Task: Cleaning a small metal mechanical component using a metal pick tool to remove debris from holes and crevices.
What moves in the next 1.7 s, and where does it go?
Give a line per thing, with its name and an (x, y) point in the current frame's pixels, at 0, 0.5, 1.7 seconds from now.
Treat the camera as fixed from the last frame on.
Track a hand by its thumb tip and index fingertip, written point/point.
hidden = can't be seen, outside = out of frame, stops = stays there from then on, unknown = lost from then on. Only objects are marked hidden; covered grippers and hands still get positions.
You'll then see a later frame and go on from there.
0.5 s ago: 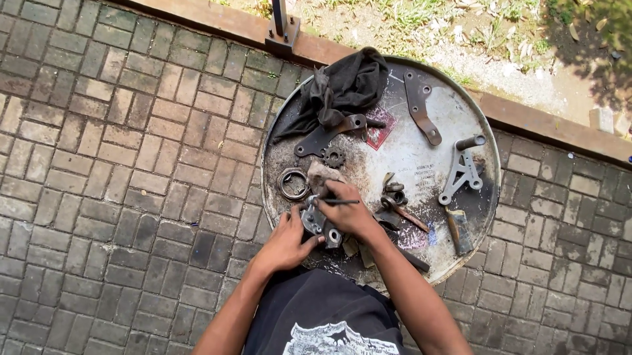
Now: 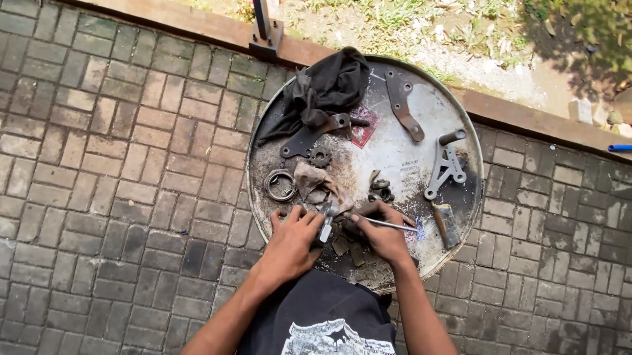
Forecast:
thin metal pick tool: (383, 223) (387, 238) (413, 224)
right hand: (352, 216)/(357, 215) (352, 228)/(359, 228) (378, 219)/(385, 220)

